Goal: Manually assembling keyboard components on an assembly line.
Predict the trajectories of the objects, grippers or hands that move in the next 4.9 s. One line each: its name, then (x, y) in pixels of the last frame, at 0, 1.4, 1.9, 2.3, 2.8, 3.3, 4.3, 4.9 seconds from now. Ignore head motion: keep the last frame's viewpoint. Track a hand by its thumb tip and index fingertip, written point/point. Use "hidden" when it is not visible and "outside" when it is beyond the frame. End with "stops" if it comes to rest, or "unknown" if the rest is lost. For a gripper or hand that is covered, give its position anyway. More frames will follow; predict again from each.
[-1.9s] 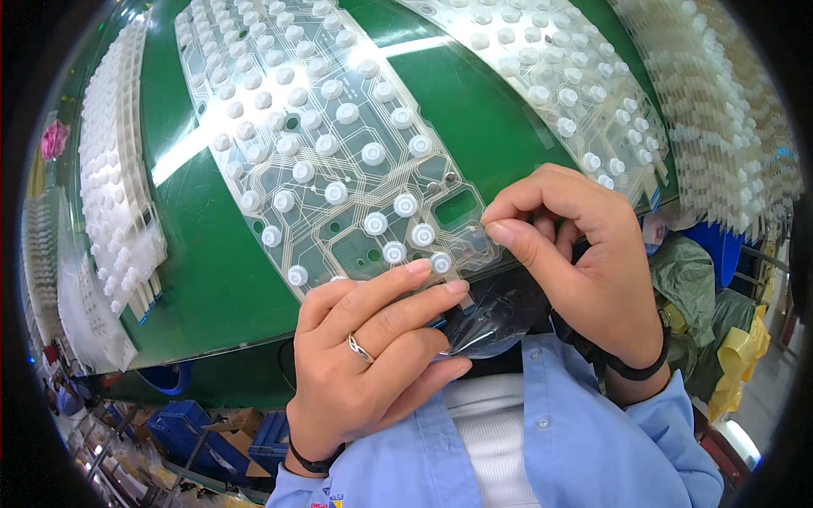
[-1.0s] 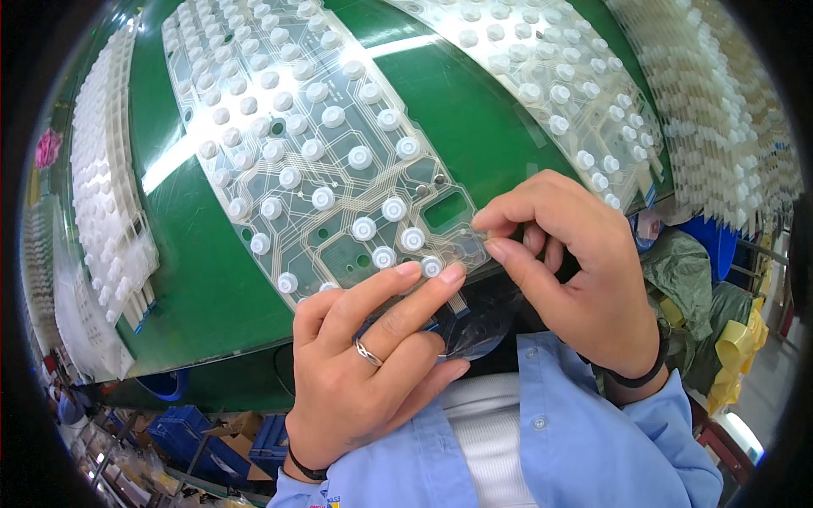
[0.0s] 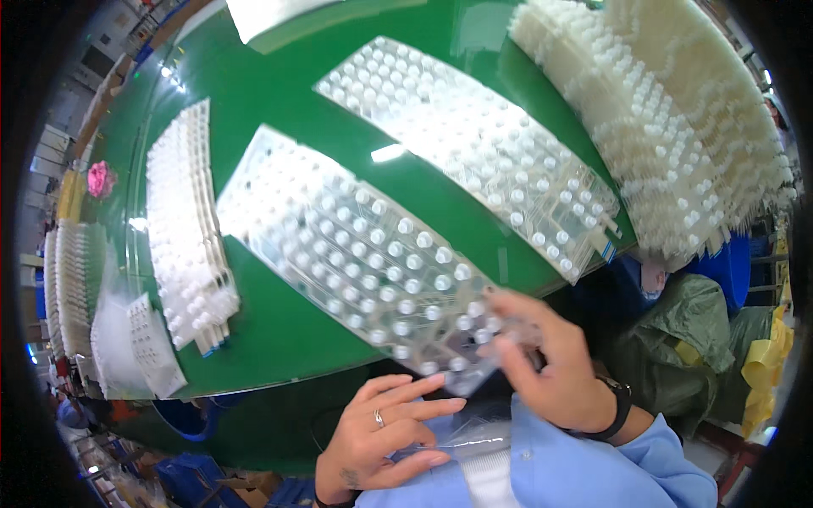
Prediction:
keyboard membrane with white rubber domes: (356, 254) (426, 241) (677, 105) (664, 104) (663, 105) (659, 119) (633, 100) (633, 100)
clear plastic backing film: (473, 438) (503, 390) (487, 368) (479, 373) (466, 371) (478, 363) (491, 350) (94, 374)
left hand: (443, 455)/(421, 447) (473, 384)/(457, 379) (443, 382)/(430, 380) (439, 388)/(427, 384) (432, 386)/(423, 382) (448, 381)/(436, 376) (460, 374)/(444, 368) (105, 387)/(107, 384)
right hand: (502, 341)/(491, 299) (568, 310)/(564, 243) (718, 213)/(725, 182) (730, 222)/(726, 198) (723, 224)/(741, 202) (723, 253)/(754, 226) (621, 114)/(618, 70) outside

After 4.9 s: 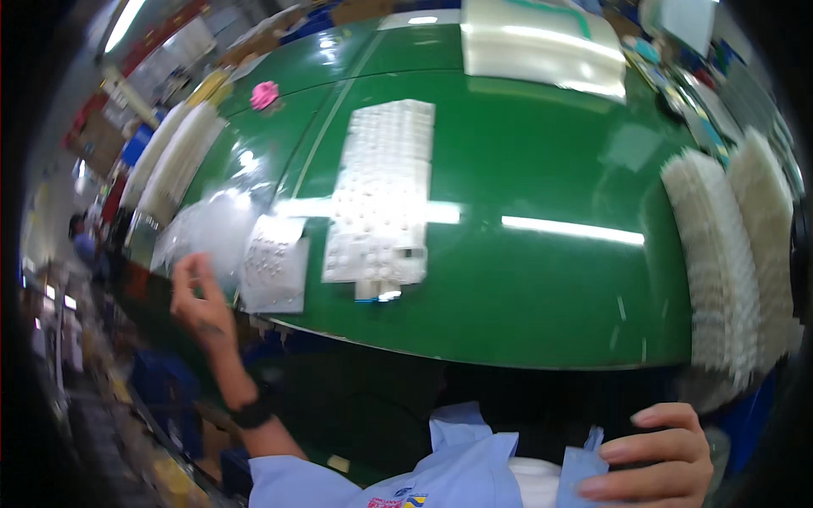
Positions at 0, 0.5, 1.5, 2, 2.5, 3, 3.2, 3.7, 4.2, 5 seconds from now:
keyboard membrane with white rubber domes: (379, 193) (393, 177) (532, 236) (534, 244) (596, 225) (566, 242) stops
small clear sheet of dot stickers: (271, 254) (271, 254) (271, 254) (271, 254) (271, 254) (271, 254) (276, 251) (595, 362) (559, 411) (573, 419)
left hand: (203, 260)/(203, 259) (391, 277)/(391, 232) (537, 363)/(543, 338) (487, 368)/(483, 326) (507, 350)/(500, 304) (291, 274)/(277, 254) (265, 270)/(260, 259) (574, 407)/(573, 376) (549, 391)/(557, 369) (548, 417)/(545, 403)
right hand: (612, 507)/(596, 504) outside (564, 372)/(560, 347) (504, 359)/(509, 312) (604, 342)/(595, 311) (550, 363)/(555, 326) (553, 361)/(557, 324) (621, 355)/(593, 332) (583, 404)/(595, 370) (592, 406)/(590, 401)

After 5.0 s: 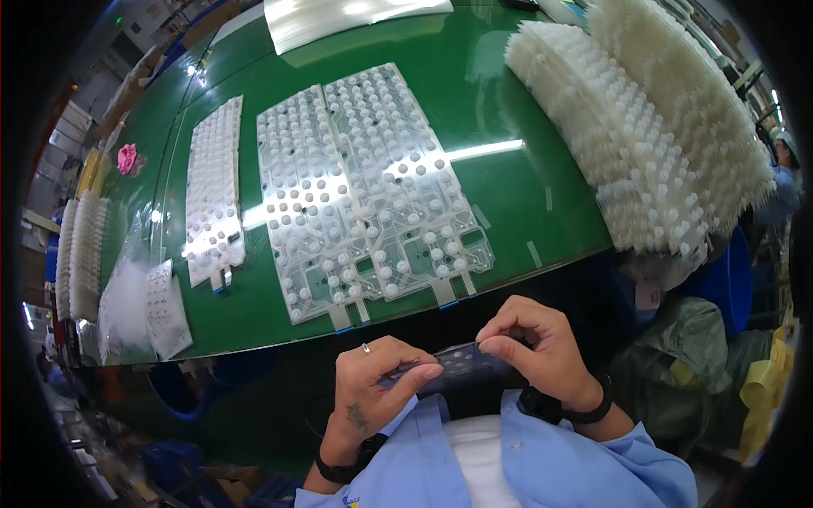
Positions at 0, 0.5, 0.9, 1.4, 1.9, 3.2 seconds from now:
small clear sheet of dot stickers: (462, 368) (457, 367) (460, 375) (456, 374) (453, 373) (439, 383)
left hand: (436, 371)/(427, 356) (440, 369)/(431, 342) (432, 368)/(425, 357) (434, 371)/(428, 360) (431, 366)/(424, 357) (407, 362)/(404, 357)
right hand: (484, 346)/(481, 340) (479, 353)/(476, 336) (479, 360)/(473, 340) (478, 361)/(475, 336) (475, 359)/(479, 339) (440, 363)/(433, 336)

